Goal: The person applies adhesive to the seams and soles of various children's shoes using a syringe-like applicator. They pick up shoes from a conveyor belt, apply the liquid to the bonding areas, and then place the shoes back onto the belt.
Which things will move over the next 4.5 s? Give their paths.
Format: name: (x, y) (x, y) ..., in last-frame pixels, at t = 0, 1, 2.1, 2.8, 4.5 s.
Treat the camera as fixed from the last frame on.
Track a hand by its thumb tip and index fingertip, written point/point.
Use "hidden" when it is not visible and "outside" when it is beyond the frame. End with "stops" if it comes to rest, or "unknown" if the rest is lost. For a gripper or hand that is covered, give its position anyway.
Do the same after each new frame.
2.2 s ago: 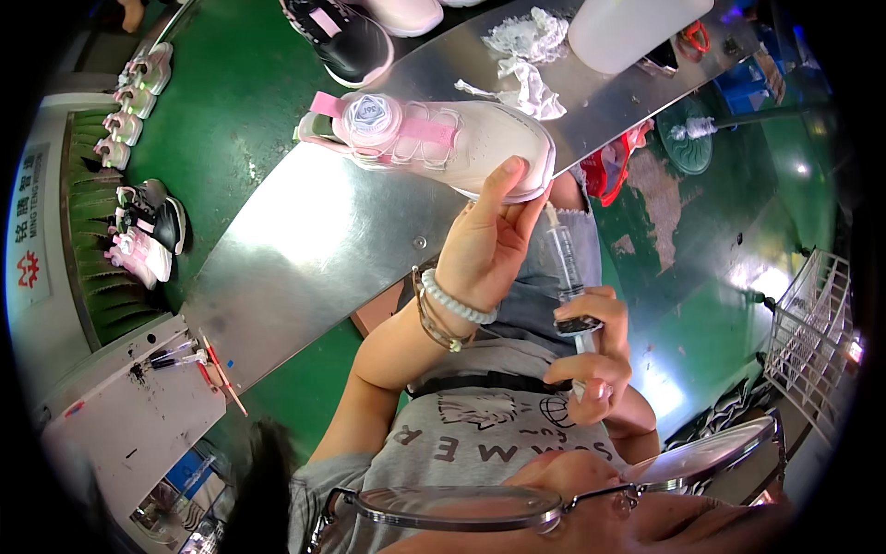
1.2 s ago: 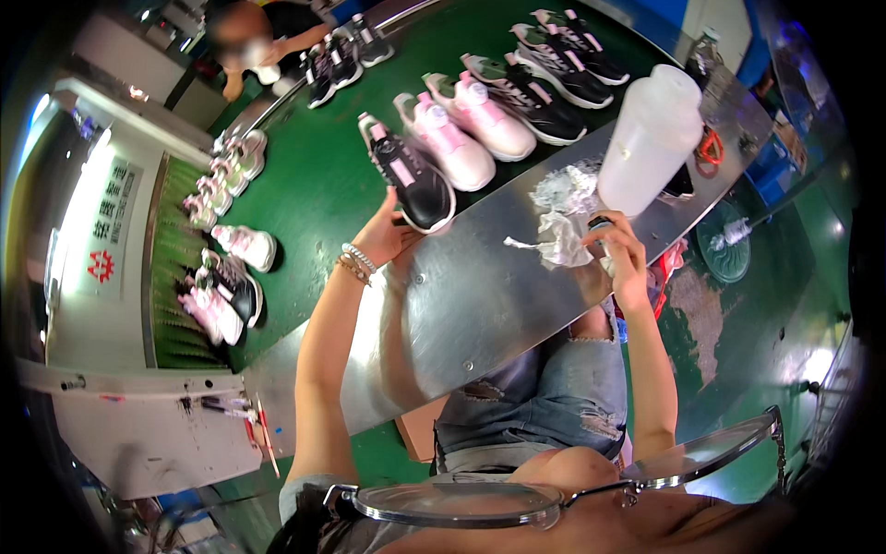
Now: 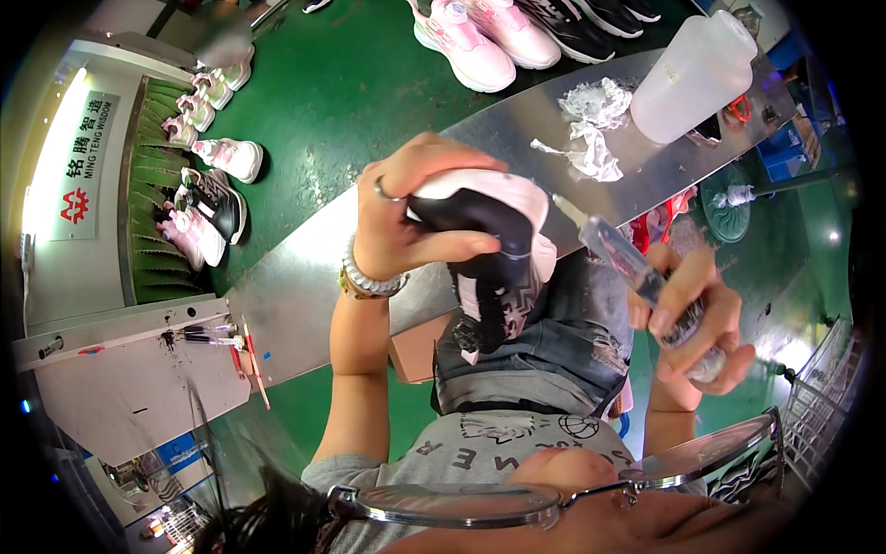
clear glue syringe: (640, 277) (571, 293) (549, 285) (582, 335) (644, 263)
black sneaker with pink trim: (487, 256) (460, 220) (447, 280) (479, 274) (231, 140)
left hand: (500, 245)/(479, 160) (424, 153)/(412, 107) (389, 339)/(398, 336) (514, 372)/(530, 313) (242, 167)/(247, 180)
right hand: (766, 352)/(663, 364) (649, 309)/(601, 349) (616, 284)/(566, 334) (655, 332)/(601, 387) (656, 317)/(625, 309)

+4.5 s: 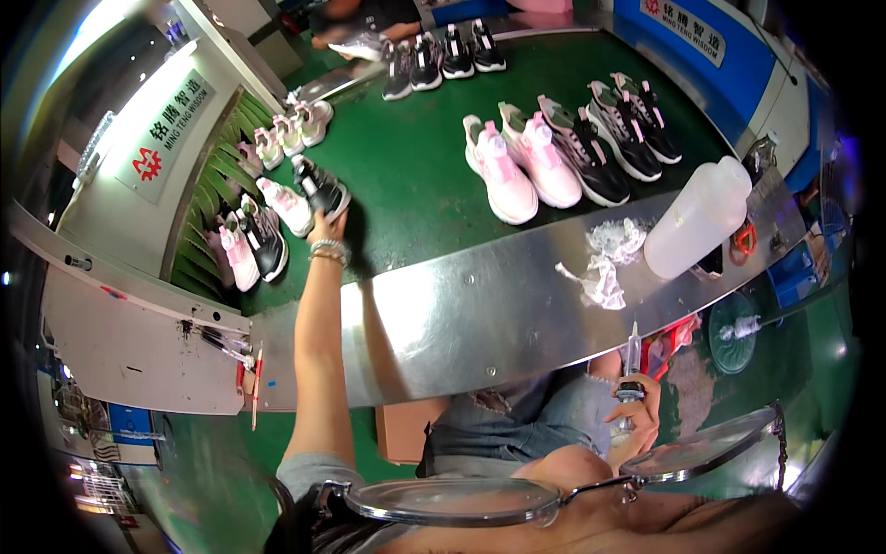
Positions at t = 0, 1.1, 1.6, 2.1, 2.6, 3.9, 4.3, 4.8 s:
clear glue syringe: (631, 377) (636, 308) (638, 312) (609, 376) (586, 367) (566, 379) (573, 415) (625, 419)
black sneaker with pink trim: (321, 188) (341, 214) stops
pink and white sneaker: (501, 172) (507, 246) (482, 325) (540, 298) (563, 257) (490, 367) (509, 362) (549, 333)
left hand: (320, 215)/(319, 228) (456, 308)/(465, 308) (417, 305)/(416, 291) (545, 342)/(552, 280) (508, 272)/(509, 238) (436, 408)/(444, 408) (503, 436)/(522, 406) (584, 383)/(597, 344)
right hand: (632, 420)/(610, 416) (662, 309)/(625, 324) (689, 331)/(632, 348) (731, 404)/(631, 443) (666, 387)/(603, 419) (632, 384)/(572, 418) (646, 416)/(586, 459) (690, 454)/(623, 480)

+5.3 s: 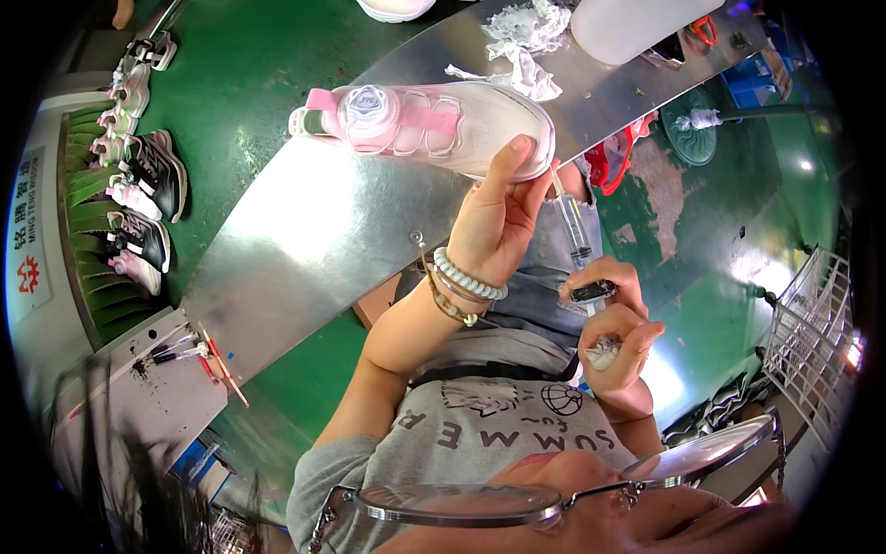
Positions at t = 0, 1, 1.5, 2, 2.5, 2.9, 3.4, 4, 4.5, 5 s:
clear glue syringe: (581, 256) (582, 135) (566, 92) (559, 94) (602, 157) (592, 240) (546, 228) (533, 244) (504, 245) (521, 279)
pink and white sneaker: (429, 129) (166, 165) (165, 182) stops
pink and white sneaker: (395, 7) (395, 7) outside (366, 241) (331, 349) (426, 234) (388, 91) (395, 144) (384, 229) (420, 244)
left hand: (518, 144)/(527, 138) (188, 167)/(168, 190) outside (345, 322)/(343, 311) (336, 199)/(320, 141) (468, 209)/(450, 112) (360, 128)/(354, 69) (281, 86)/(304, 90) (295, 279)/(311, 277) (427, 332)/(422, 288)
right hand: (667, 330)/(584, 341) (640, 179)/(582, 197) (601, 83)/(549, 118) (597, 89)/(550, 120) (744, 208)/(630, 233) (782, 279)/(653, 337) (676, 235)/(591, 289) (629, 250)/(565, 299) (596, 243)/(536, 296) (618, 263)/(561, 328)

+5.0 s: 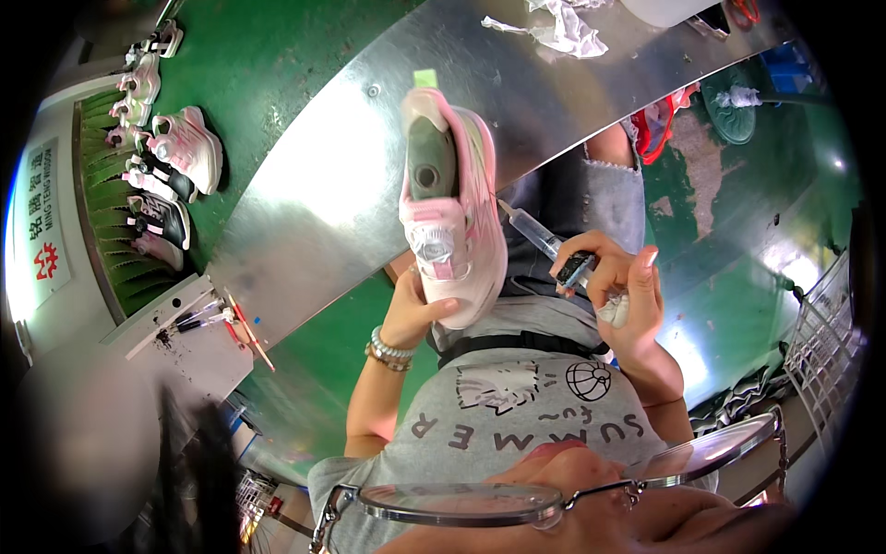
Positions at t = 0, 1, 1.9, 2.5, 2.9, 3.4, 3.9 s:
clear glue syringe: (559, 255) (649, 239) (694, 182) (598, 32) (607, 44) (597, 48) (611, 62)
pink and white sneaker: (451, 211) (492, 130) (193, 110) (188, 127) stops
black sneaker with pink trim: outside outside outside outside outside (364, 104) (384, 179)
left hand: (456, 303)/(453, 254) (581, 150)/(578, 111) (211, 119)/(222, 106) outside outside (337, 165)/(346, 151) (272, 183)/(266, 165)
right hand: (665, 248)/(597, 310) (737, 341)/(641, 340) (761, 264)/(681, 258) (646, 33)/(588, 32) (644, 43)/(592, 61) (630, 46)/(586, 69) (639, 56)/(608, 91)

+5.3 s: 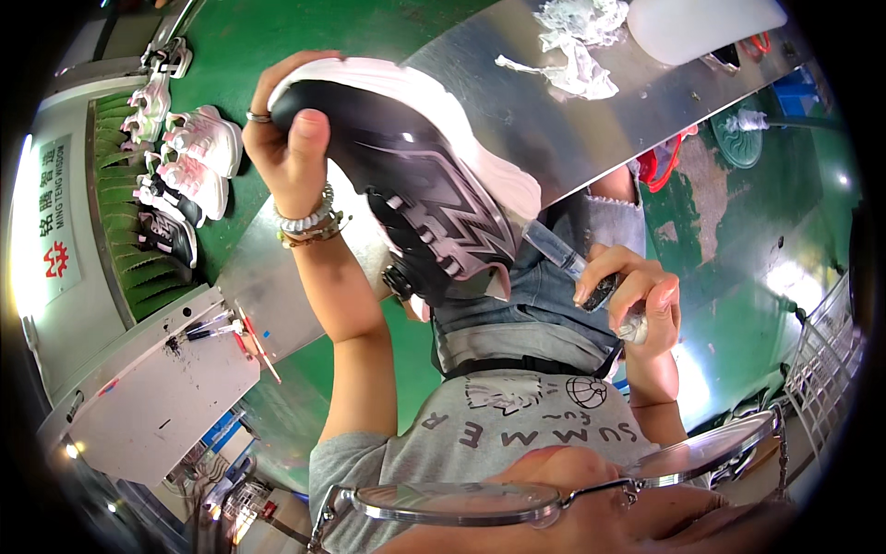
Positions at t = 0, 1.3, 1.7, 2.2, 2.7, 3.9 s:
clear glue syringe: (574, 266) (563, 250) (596, 295) (666, 320) (676, 282) (640, 166)
black sneaker with pink trim: (415, 177) (465, 230) (475, 228) (520, 200) (525, 148) (216, 129)
left hand: (315, 112)/(317, 55) (452, 324)/(454, 289) (507, 328)/(529, 262) (596, 263)/(614, 183) (618, 178)/(632, 162) (232, 142)/(236, 160)
right hand: (680, 282)/(611, 324) (658, 251)/(586, 299) (693, 304)/(620, 352) (748, 385)/(667, 400) (738, 375)/(659, 353) (680, 226)/(631, 221)

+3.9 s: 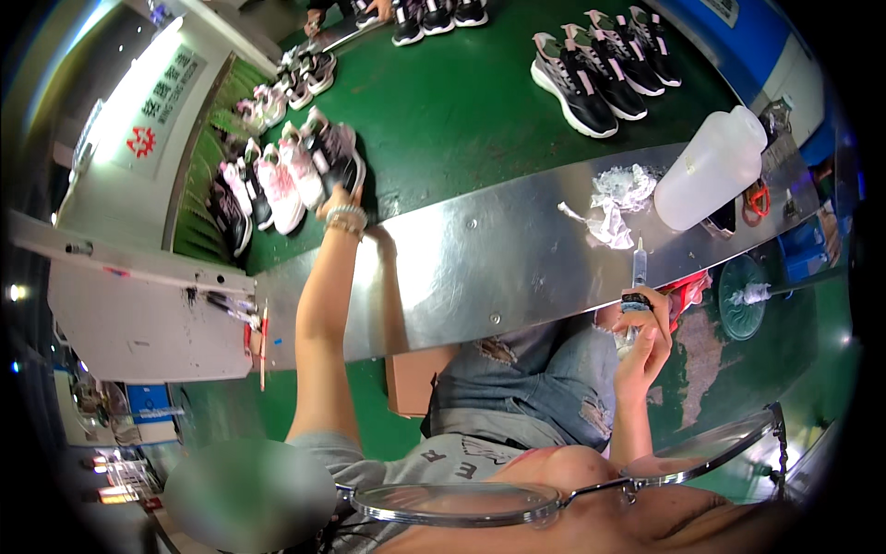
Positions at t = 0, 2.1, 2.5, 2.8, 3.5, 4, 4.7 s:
clear glue syringe: (638, 285) (651, 343) (639, 346) (623, 321) (579, 343) (565, 319) (566, 359)
black sneaker with pink trim: (574, 90) (538, 302) (540, 298) (534, 269) (486, 239) (464, 278) (503, 314)
left hand: (347, 175)/(338, 191) (576, 291)/(590, 223) (577, 291)/(596, 225) (549, 242)/(553, 181) (460, 132)/(471, 127) (381, 267)/(388, 279) (474, 393)/(485, 358)
right hand: (657, 321)/(626, 326) (751, 403)/(655, 429) (745, 396)/(648, 429) (712, 373)/(631, 397) (634, 368)/(582, 394) (619, 334)/(565, 361) (631, 365)/(577, 406)

